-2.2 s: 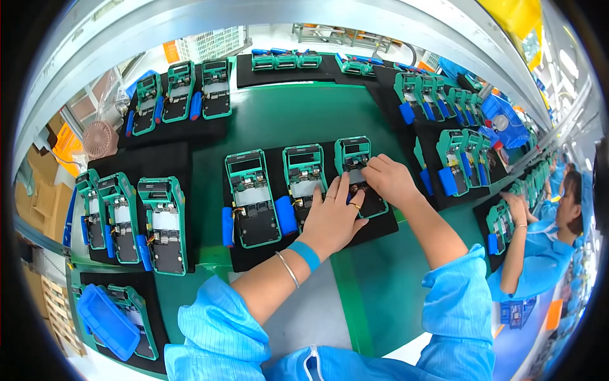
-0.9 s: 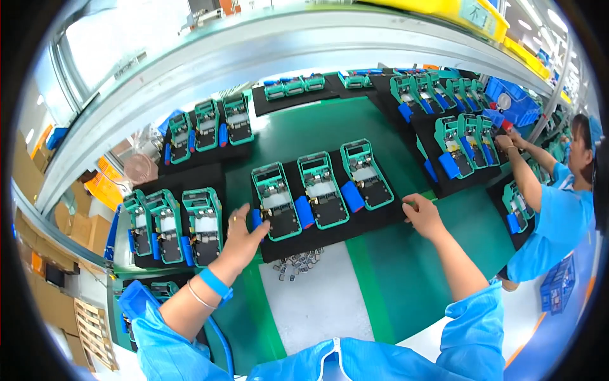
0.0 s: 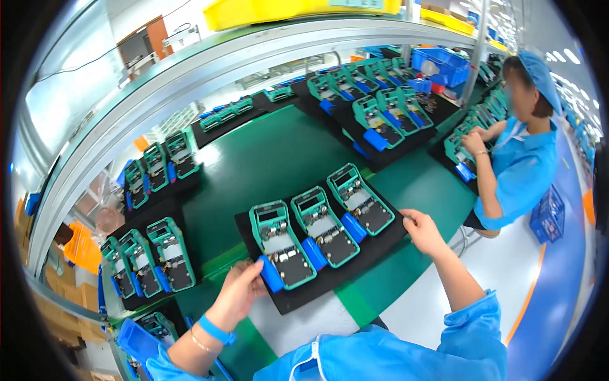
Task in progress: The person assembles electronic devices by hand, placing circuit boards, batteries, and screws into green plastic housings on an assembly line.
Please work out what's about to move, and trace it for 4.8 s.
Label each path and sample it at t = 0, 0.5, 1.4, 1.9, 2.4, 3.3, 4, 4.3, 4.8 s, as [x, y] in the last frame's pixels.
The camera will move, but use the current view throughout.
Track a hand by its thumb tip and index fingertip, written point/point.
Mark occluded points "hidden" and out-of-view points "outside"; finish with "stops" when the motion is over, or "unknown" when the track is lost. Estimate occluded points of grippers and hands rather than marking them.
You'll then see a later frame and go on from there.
black foam tray with three green devices: [324, 233] [383, 233] [409, 202] stops
black foam tray with three green devices: [160, 175] [160, 175] [160, 175] [160, 175] [160, 175] [160, 175] [160, 175] [161, 197] [174, 199]
black foam tray with three green devices: [165, 202] [165, 202] [165, 202] [165, 202] [165, 202] [165, 202] [165, 202] [168, 204] [191, 196]
green device housing with blue battery: [137, 184] [137, 184] [137, 184] [137, 184] [137, 184] [137, 184] [137, 184] [150, 180] [172, 173]
left hand: [258, 261]/[262, 266] [335, 273]/[333, 269] [361, 284]/[366, 270] [363, 274]/[360, 245] [366, 257]/[361, 237] [289, 293]/[279, 255] [239, 233]/[217, 222] [229, 230]/[200, 229] [212, 234]/[199, 235]
right hand: [405, 220]/[402, 213] [432, 249]/[446, 229] [313, 302]/[313, 290] [327, 305]/[322, 288] [401, 278]/[409, 250] [282, 251]/[270, 229] [209, 183]/[214, 177] [199, 177]/[204, 177] [200, 162]/[204, 168]

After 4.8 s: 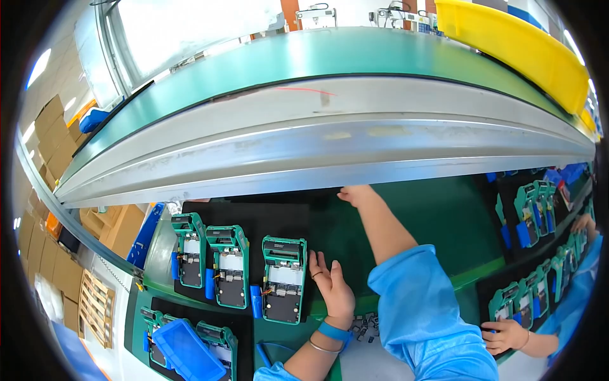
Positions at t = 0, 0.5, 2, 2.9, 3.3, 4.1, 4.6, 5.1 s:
black foam tray with three green devices: [295, 194] [374, 183] [427, 267] [419, 269] [424, 266] [422, 256] stops
black foam tray with three green devices: [326, 205] [363, 211] [410, 317] [406, 319] [411, 317] [341, 281] stops
green device housing with blue battery: [306, 168] [340, 172] [401, 259] [401, 259] [401, 259] [401, 254] stops
left hand: [336, 262]/[314, 251] [332, 258]/[311, 247] [344, 307]/[339, 298] [352, 308]/[347, 300] [350, 310]/[340, 298] [413, 306]/[413, 286] stops
right hand: [341, 165]/[339, 171] [422, 201]/[421, 201] [386, 341]/[385, 336] [380, 344]/[383, 342] [384, 349]/[383, 345] [422, 259]/[422, 260] stops

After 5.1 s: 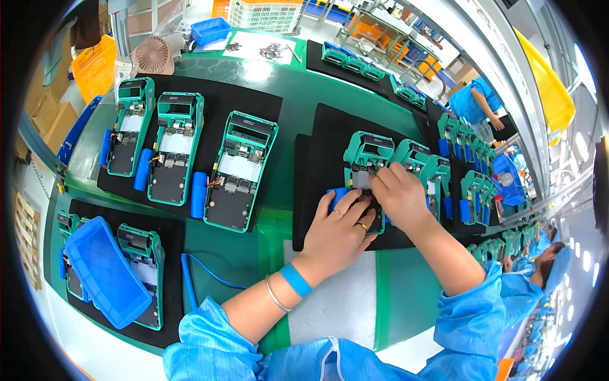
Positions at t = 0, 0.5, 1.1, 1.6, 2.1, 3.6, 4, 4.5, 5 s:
green device housing with blue battery: [366, 179] [365, 179] [365, 180] [364, 180] [361, 177] [362, 180] [354, 179] stops
left hand: [370, 236]/[372, 215] [369, 237]/[370, 213] [367, 237]/[369, 214] [367, 237]/[369, 214] [367, 235]/[369, 211] [341, 158]/[335, 159] [341, 156]/[334, 154] [336, 157]/[330, 153] [338, 156]/[336, 148]
right hand: [380, 190]/[382, 189] [381, 185]/[383, 185] [382, 185]/[383, 181] [378, 186]/[379, 181] [372, 199]/[372, 176] [380, 265]/[381, 259] [372, 264]/[373, 259] [366, 270]/[367, 263] [366, 271]/[367, 264]

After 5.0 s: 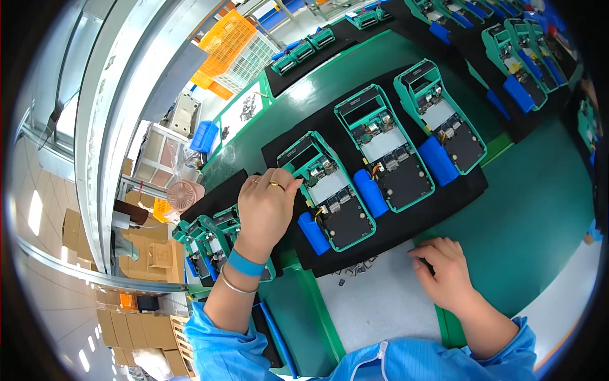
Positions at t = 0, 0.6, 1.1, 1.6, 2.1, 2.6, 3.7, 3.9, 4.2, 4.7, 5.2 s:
green device housing with blue battery: [327, 190] [333, 187] [330, 175] [307, 190] [310, 184] [301, 185] stops
left hand: [301, 184]/[288, 184] [309, 176]/[290, 147] [306, 164]/[285, 134] [355, 217]/[330, 174] [349, 229]/[332, 185] [414, 198]/[399, 155] [409, 203]/[396, 166] [401, 200]/[390, 163] [401, 197]/[390, 161] [395, 198]/[384, 162] [464, 165]/[451, 124]
right hand: [418, 265]/[415, 257] [450, 211]/[444, 213] [449, 194]/[448, 199] [364, 285]/[364, 275] [372, 292]/[370, 287] [430, 227]/[411, 224] [397, 129]/[394, 128] [388, 139]/[387, 138] [392, 272]/[383, 268] [397, 277]/[395, 272] [403, 302]/[402, 298]

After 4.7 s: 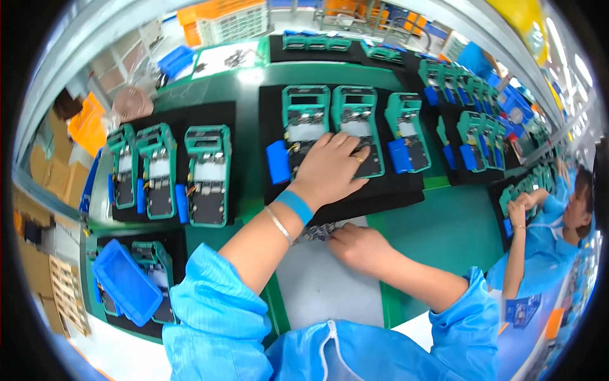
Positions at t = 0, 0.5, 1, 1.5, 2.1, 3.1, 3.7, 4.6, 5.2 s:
black foam tray with three green devices: [344, 141] [344, 141] [344, 141] [344, 141] [344, 141] [373, 175] [461, 264] [472, 200] [472, 200]
green device housing with blue battery: [306, 131] [306, 131] [306, 131] [306, 131] [306, 131] [326, 166] [414, 258] [464, 240] [464, 240]
left hand: [362, 180]/[365, 150] [413, 180]/[416, 148] [395, 182]/[404, 154] [394, 184]/[405, 155] [393, 184]/[404, 155] [264, 207]/[268, 181] [379, 296]/[370, 274] [397, 245]/[397, 236] [319, 191]/[318, 173]
right hand: [340, 252]/[339, 246] [348, 273]/[347, 269] [412, 144]/[413, 138] [409, 142]/[409, 137] [408, 133]/[409, 129] [434, 175]/[424, 187] [479, 253]/[473, 260] [457, 262]/[460, 251] [336, 245]/[325, 236]

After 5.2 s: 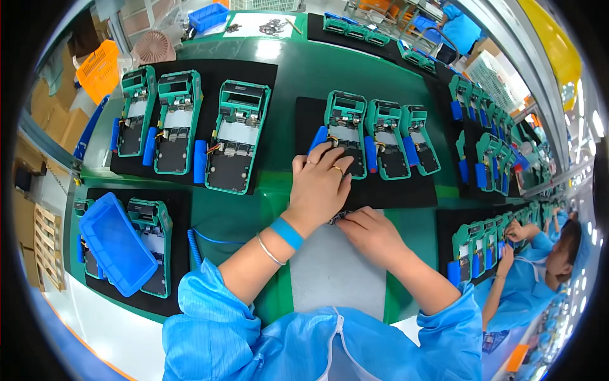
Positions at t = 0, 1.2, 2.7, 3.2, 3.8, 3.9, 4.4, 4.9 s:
left hand: [345, 176]/[348, 157] [354, 186]/[349, 161] [357, 185]/[351, 158] [356, 184]/[351, 159] [353, 186]/[348, 161] [353, 185]/[348, 160] [341, 178]/[338, 155] [334, 174]/[333, 144]
right hand: [351, 234]/[342, 223] [357, 143]/[359, 141] [361, 142]/[357, 138] [359, 140]/[357, 138] [356, 131]/[355, 127] [353, 132]/[356, 129] [313, 241]/[315, 232] [317, 229]/[319, 224]

